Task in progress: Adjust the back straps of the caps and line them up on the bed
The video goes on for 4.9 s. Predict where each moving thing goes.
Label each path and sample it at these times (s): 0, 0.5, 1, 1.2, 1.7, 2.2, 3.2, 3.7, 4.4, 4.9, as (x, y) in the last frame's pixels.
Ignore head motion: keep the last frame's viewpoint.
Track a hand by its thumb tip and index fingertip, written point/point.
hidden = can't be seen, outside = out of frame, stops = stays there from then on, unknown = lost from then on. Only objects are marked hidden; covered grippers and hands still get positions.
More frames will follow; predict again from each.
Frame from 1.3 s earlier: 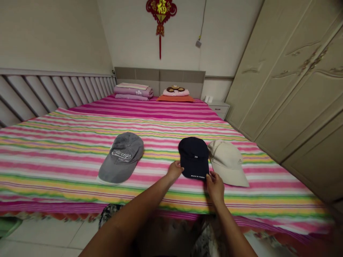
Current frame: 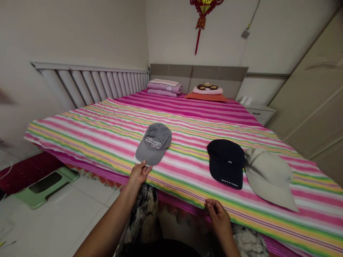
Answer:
gray cap with Always lettering: (154, 143) (150, 142) (150, 143) (150, 142) (179, 153) (192, 195) (189, 223) stops
left hand: (147, 161)/(143, 161) (138, 158)/(136, 163) (136, 155)/(134, 159) (138, 151)/(136, 152) (167, 171)/(168, 160) (171, 177)/(181, 183) (186, 188)/(189, 190) (191, 193)/(197, 189) (194, 189)/(195, 185) (194, 188)/(195, 184)
right hand: (208, 202)/(206, 202) (207, 202)/(206, 202) (207, 202)/(206, 203) (206, 201)/(205, 202) (214, 189)/(203, 186) (212, 192)/(208, 187) (222, 207)/(218, 208) (216, 197)/(214, 199) (201, 190)/(202, 197) (199, 189)/(203, 198)

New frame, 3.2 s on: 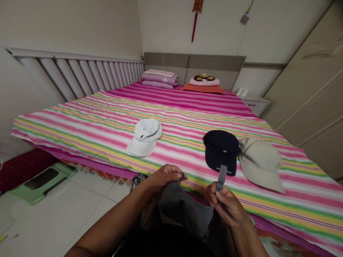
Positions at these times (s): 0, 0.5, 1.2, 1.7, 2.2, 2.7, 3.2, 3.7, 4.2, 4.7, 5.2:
gray cap with Always lettering: (185, 208) (187, 209) (187, 208) (187, 207) (186, 207) (187, 207) (186, 208) (187, 206) (188, 206) (193, 208) (193, 207)
left hand: (182, 177)/(185, 178) (187, 181)/(193, 177) (190, 177)/(191, 173) (190, 176)/(191, 173) (190, 176)/(190, 173) (190, 179)/(189, 175) (189, 182)/(187, 177) (192, 177)/(187, 181) (191, 179)/(186, 182) (194, 186)/(194, 181) (193, 187)/(197, 181)
right hand: (216, 192)/(212, 193) (210, 183)/(208, 185) (196, 178)/(197, 184) (195, 177)/(199, 185) (193, 178)/(196, 185) (194, 181)/(194, 182) (190, 185)/(193, 177) (190, 183)/(190, 178) (192, 185)/(192, 183) (203, 172)/(204, 177) (204, 170)/(205, 176)

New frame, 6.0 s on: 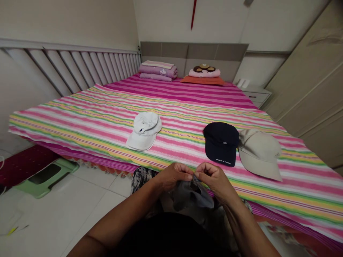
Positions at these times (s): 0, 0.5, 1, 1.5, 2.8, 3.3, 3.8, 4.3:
gray cap with Always lettering: (192, 198) (191, 199) (190, 196) (191, 193) (189, 197) (187, 197) (186, 194) (185, 191)
left hand: (193, 178)/(193, 175) (191, 174)/(192, 176) (193, 174)/(192, 175) (192, 171)/(190, 171) (187, 174)/(188, 170) (190, 172)/(188, 173) (185, 169)/(183, 171) (182, 165)/(179, 166)
right hand: (195, 172)/(198, 174) (196, 175)/(195, 175) (194, 172)/(198, 169) (196, 170)/(202, 173) (191, 175)/(191, 175) (190, 176)/(189, 174) (195, 173)/(194, 168) (194, 172)/(191, 168)

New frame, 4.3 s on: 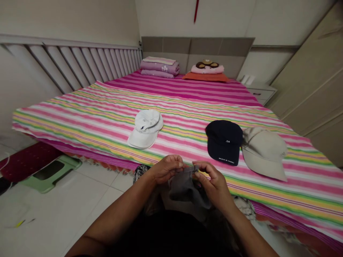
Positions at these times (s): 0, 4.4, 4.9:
gray cap with Always lettering: (187, 191) (192, 165) (188, 147)
left hand: (184, 164)/(181, 165) (175, 159)/(178, 156) (173, 134)/(174, 133)

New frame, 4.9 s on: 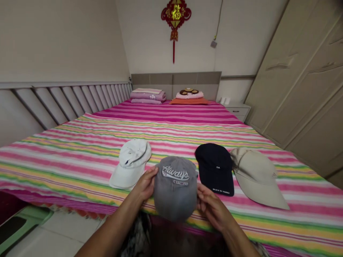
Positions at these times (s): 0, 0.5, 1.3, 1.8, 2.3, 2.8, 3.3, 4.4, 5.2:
gray cap with Always lettering: (175, 186) (176, 167) (176, 164) (176, 162) (175, 161) (177, 167) (175, 175) stops
pale cap with small dark emblem: (131, 163) (131, 163) (131, 163) (131, 163) (131, 163) (131, 163) (131, 163) (123, 162) (124, 159)
left hand: (160, 169)/(161, 167) (167, 162)/(167, 160) (168, 150)/(173, 151) (170, 151)/(173, 152) (166, 166)/(161, 161) (173, 180)/(167, 169) (126, 187)/(127, 189) (104, 183)/(102, 185) (113, 176)/(111, 172)
right hand: (197, 195)/(191, 185) (185, 175)/(186, 172) (190, 153)/(190, 151) (190, 150)/(189, 151) (189, 173)/(192, 167) (186, 191)/(190, 180) (202, 235)/(199, 223) (200, 213)/(199, 215) (202, 199)/(204, 209)

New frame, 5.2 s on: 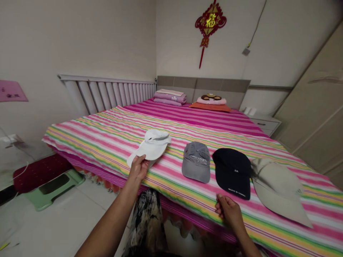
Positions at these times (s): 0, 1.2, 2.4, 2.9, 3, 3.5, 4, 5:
pale cap with small dark emblem: (153, 145) (195, 188) (201, 216) (204, 232) (205, 234) (203, 241) (202, 242) (201, 247)
left hand: (147, 155)/(145, 152) (176, 213)/(185, 202) (175, 174)/(182, 174) (182, 186)/(185, 185) (186, 190)/(189, 186) (199, 198)/(201, 194) (204, 195)/(207, 193) (211, 204)/(210, 197)
right hand: (217, 193)/(218, 202) (212, 187)/(200, 176) (242, 214)/(227, 194) (249, 229)/(230, 217) (255, 235)/(232, 221) (246, 224)/(240, 226) (248, 212)/(243, 211) (211, 195)/(213, 199)

